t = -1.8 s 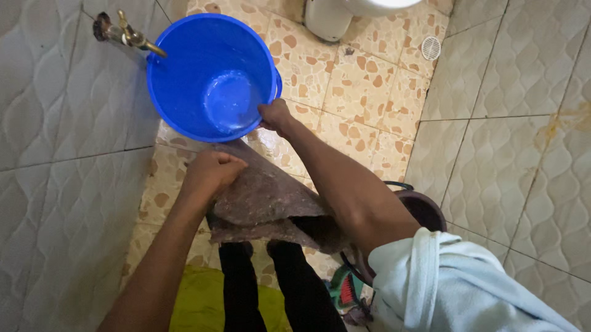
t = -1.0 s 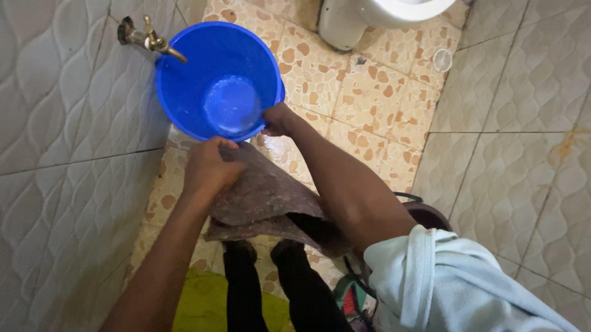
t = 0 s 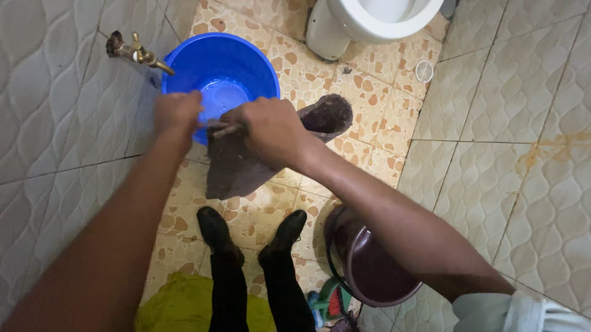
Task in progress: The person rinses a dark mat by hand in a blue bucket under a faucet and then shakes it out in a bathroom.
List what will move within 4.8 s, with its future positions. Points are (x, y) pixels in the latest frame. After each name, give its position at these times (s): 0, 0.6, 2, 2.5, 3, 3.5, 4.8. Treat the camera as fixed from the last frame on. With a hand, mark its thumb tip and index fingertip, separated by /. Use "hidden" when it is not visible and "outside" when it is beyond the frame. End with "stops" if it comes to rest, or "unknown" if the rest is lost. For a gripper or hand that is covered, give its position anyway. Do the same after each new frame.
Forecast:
dark brown mat: (254, 157) (259, 153) (257, 154) (258, 154) (259, 149) (260, 150) (470, 195)
brass faucet handle: (138, 46) (149, 59) (142, 45) (135, 44) (138, 43) (141, 42) (174, 153)
left hand: (198, 97)/(199, 102) (171, 72)/(143, 55) (151, 44)/(138, 51) (141, 58)/(138, 55) (149, 45)/(137, 55) (148, 53)/(140, 53) (552, 180)/outside
right hand: (246, 134)/(223, 120) (231, 109)/(231, 94) (239, 124)/(232, 113) (250, 133)/(241, 126) (251, 136)/(242, 128) (253, 138)/(242, 127) (537, 105)/(521, 103)

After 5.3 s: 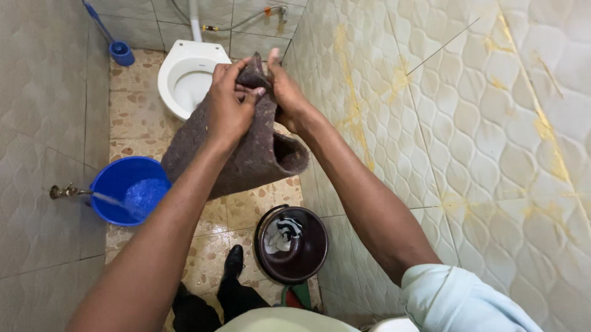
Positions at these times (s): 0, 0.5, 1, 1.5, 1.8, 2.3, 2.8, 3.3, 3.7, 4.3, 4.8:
dark brown mat: (245, 148) (261, 139) (245, 118) (237, 115) (246, 105) (237, 107) (244, 119) (244, 141) (261, 168) (267, 134) (263, 122)
left hand: (262, 94)/(249, 60) (237, 111)/(229, 104) (160, 93)/(144, 86) (133, 73)/(121, 73) (137, 60)/(126, 60) (142, 72)/(132, 70) (142, 72)/(133, 73) (151, 91)/(140, 86) (220, 101)/(219, 93) (278, 95)/(277, 81) (254, 70)/(249, 64)
right hand: (269, 59)/(246, 75) (297, 55)/(293, 78) (363, 33)/(356, 53) (367, 64)/(354, 76) (381, 67)/(367, 82) (370, 73)/(358, 89) (376, 73)/(363, 91) (365, 91)/(355, 105) (326, 58)/(323, 77) (288, 62)/(294, 51) (325, 72)/(329, 104)

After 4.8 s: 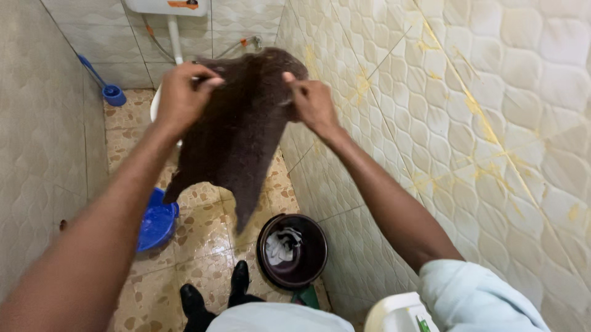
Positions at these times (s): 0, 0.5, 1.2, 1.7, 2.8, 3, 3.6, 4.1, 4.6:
dark brown mat: (238, 129) (244, 110) (247, 103) (252, 134) (239, 114) (242, 115) (242, 107) stops
left hand: (222, 83)/(217, 78) (152, 59)/(144, 60) (156, 76)/(154, 76) (161, 94)/(155, 92) (146, 69)/(140, 64) (149, 63)/(140, 59) (141, 61)/(135, 57) (145, 71)/(137, 67) (143, 66)/(136, 61)
right hand: (288, 76)/(297, 105) (340, 102)/(336, 99) (348, 78)/(341, 66) (347, 84)/(341, 72) (339, 89)/(334, 80) (343, 88)/(338, 78) (353, 75)/(343, 62) (338, 70)/(334, 63) (338, 67)/(334, 58)

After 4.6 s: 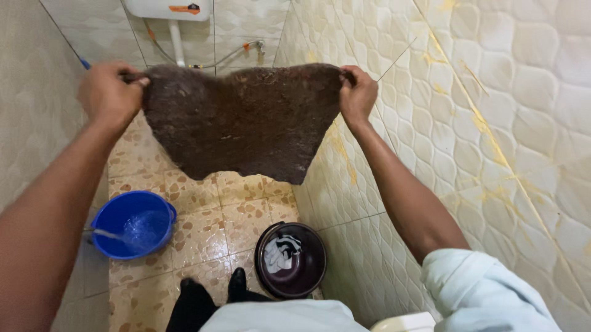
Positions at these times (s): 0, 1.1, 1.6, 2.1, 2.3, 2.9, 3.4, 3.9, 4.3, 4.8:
dark brown mat: (242, 122) (218, 61) (205, 34) (196, 15) (193, 16) (192, 1) (190, 4) (199, 30) (197, 22) (194, 14)
left hand: (147, 80)/(140, 75) (117, 18)/(118, 13) outside outside outside outside outside outside outside outside
right hand: (343, 78)/(340, 69) (329, 23)/(322, 14) outside outside outside outside outside outside outside outside

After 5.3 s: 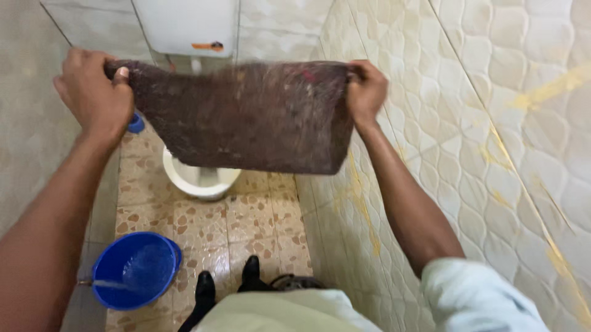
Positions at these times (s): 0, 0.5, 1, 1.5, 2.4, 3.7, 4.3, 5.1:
dark brown mat: (245, 115) (241, 109) (238, 111) (233, 116) (248, 122) (248, 124) (245, 128) (241, 134)
left hand: (129, 78)/(123, 74) (129, 74)/(122, 69) (122, 71)/(116, 68) (113, 62)/(103, 58) (123, 83)/(115, 76) (127, 96)/(123, 92) (129, 102)/(127, 102) (121, 103)/(120, 103)
right hand: (353, 77)/(348, 67) (354, 75)/(348, 66) (355, 75)/(350, 65) (353, 74)/(350, 65) (352, 78)/(347, 69) (355, 85)/(349, 75) (356, 92)/(353, 82) (353, 91)/(351, 80)

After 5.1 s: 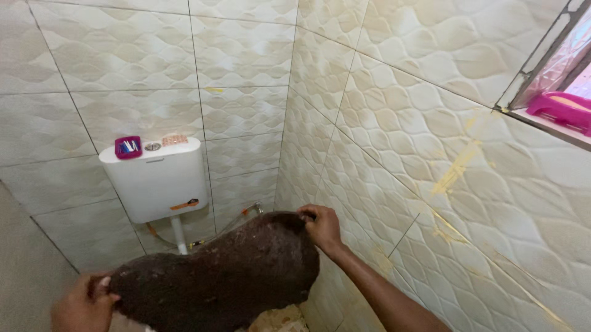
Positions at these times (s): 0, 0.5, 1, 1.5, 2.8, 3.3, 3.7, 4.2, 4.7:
dark brown mat: (222, 277) (232, 269) (230, 273) (234, 279) (236, 286) (227, 285) (233, 276) (230, 263) (226, 275)
left hand: (100, 284)/(98, 282) (114, 280)/(111, 286) (120, 276)/(124, 273) (125, 269)/(127, 277) (138, 261)/(138, 257) (128, 265)/(127, 263) (117, 260)/(119, 263) (121, 258)/(122, 262) (117, 257)/(121, 256)

